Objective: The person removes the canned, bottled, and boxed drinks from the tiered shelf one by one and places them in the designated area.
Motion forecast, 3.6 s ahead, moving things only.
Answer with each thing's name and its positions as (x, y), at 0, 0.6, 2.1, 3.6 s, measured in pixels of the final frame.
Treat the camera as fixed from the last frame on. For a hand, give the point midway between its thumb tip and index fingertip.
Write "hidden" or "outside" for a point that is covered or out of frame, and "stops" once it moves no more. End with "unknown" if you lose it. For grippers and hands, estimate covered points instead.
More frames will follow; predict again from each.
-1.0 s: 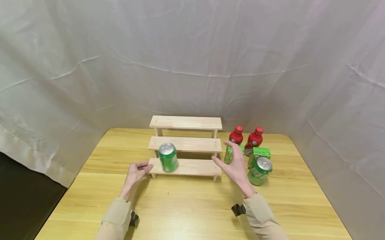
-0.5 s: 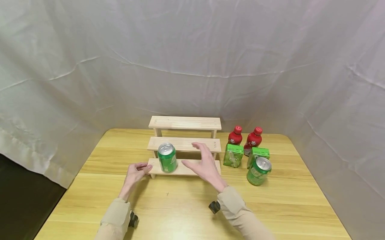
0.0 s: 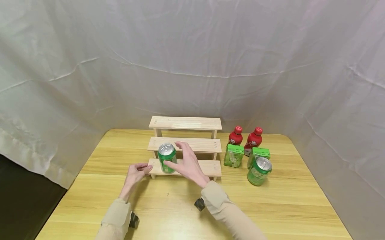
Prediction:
green soda can: (168, 158) (168, 158) (214, 160) (234, 169)
right hand: (171, 152) (166, 152) (215, 154) (238, 163)

